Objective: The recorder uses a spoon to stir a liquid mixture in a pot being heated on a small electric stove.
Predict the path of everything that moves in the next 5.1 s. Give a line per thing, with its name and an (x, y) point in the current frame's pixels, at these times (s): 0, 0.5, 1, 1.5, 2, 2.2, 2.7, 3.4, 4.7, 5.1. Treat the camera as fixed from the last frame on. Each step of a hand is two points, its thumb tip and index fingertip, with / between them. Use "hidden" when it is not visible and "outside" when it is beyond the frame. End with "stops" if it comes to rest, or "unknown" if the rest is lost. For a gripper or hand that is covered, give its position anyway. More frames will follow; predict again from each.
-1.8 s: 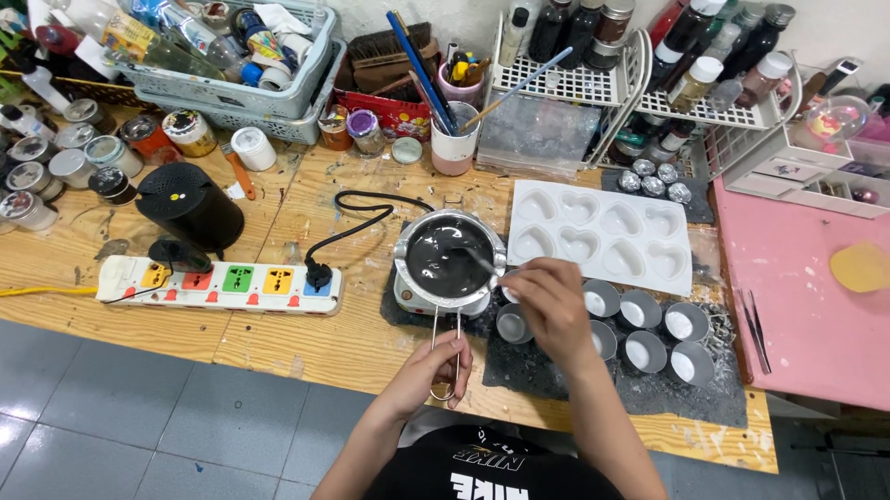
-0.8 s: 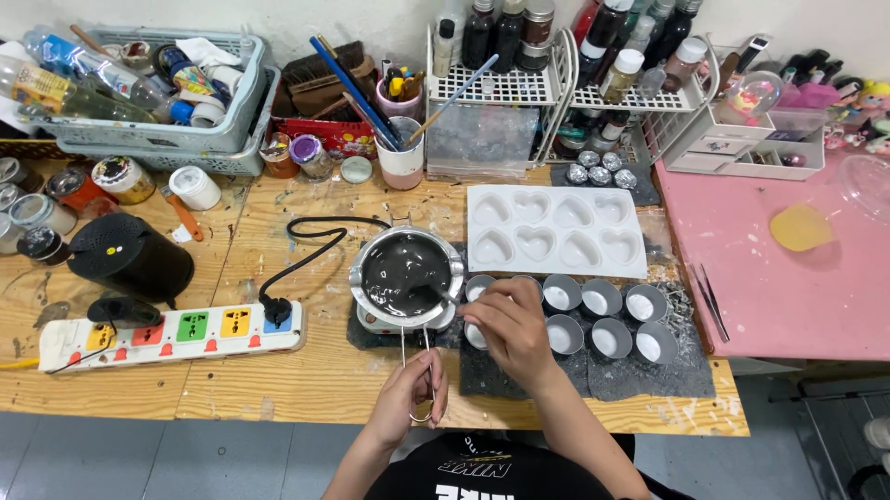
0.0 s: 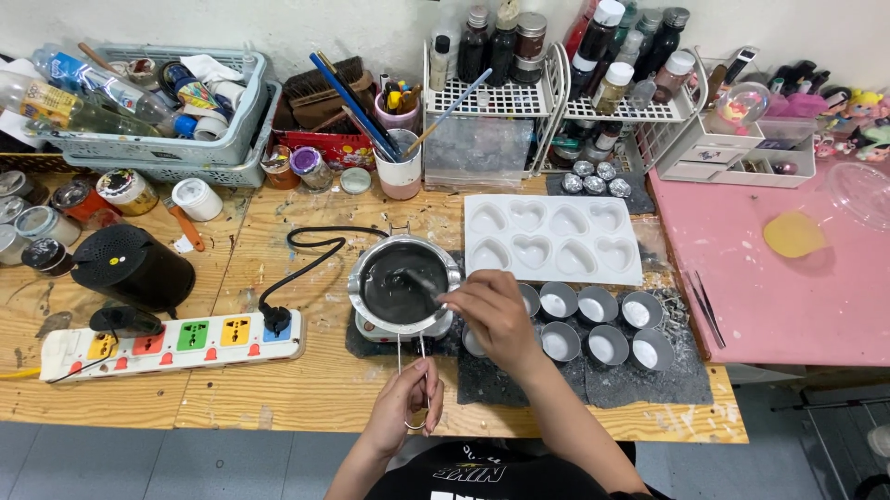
metal spoon: (424, 285) (436, 280) (443, 278) (443, 282) (444, 278) (428, 280) (439, 277) (447, 273) (442, 283) (431, 287)
right hand: (445, 311)/(441, 296) (457, 304)/(454, 290) (466, 299)/(464, 290) (475, 292)/(473, 286) (475, 291)/(474, 284) (456, 302)/(452, 288) (462, 293)/(462, 286) (499, 268)/(488, 265) (475, 276)/(466, 280) (493, 259)/(477, 265)

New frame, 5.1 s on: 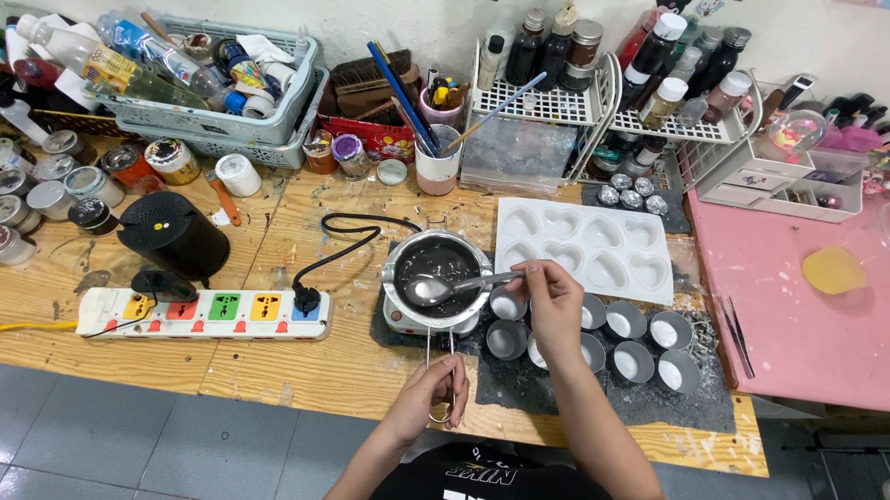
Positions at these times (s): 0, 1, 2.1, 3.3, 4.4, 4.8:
metal spoon: (466, 285) (471, 268) (471, 289) (470, 291) (475, 265) (460, 276)
right hand: (531, 264)/(514, 268) (493, 271)/(485, 266) (506, 287)/(501, 285) (501, 291)/(499, 288) (501, 278)/(500, 273) (521, 260)/(504, 262)

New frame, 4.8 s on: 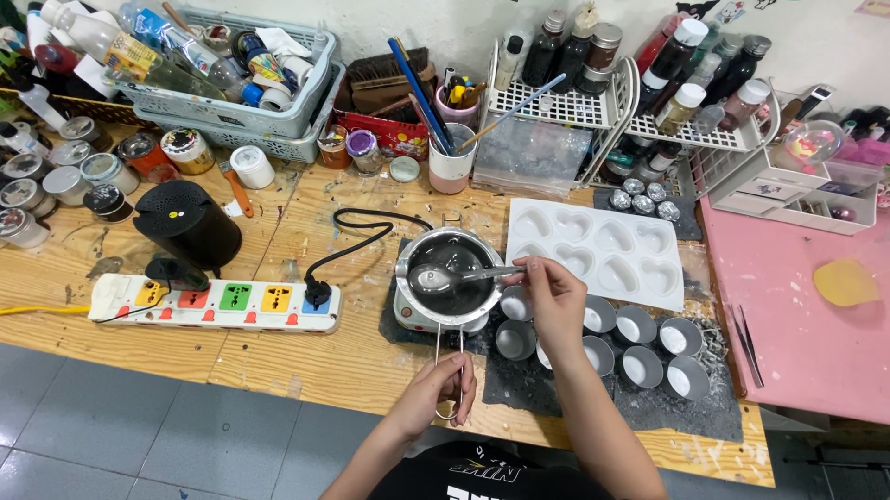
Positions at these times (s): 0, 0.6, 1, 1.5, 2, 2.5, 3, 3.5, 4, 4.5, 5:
metal spoon: (470, 275) (484, 265) (482, 284) (490, 270) (477, 286) (499, 252) (477, 289) (470, 276) (490, 271) (489, 291) (476, 301)
right hand: (532, 261)/(515, 263) (505, 279)/(500, 268) (521, 281)/(518, 276) (527, 269)/(521, 269) (544, 260)/(526, 267) (532, 261)/(525, 255) (509, 298)/(507, 288) (491, 292)/(487, 280) (516, 287)/(517, 279) (519, 302)/(520, 294) (510, 327)/(508, 314)

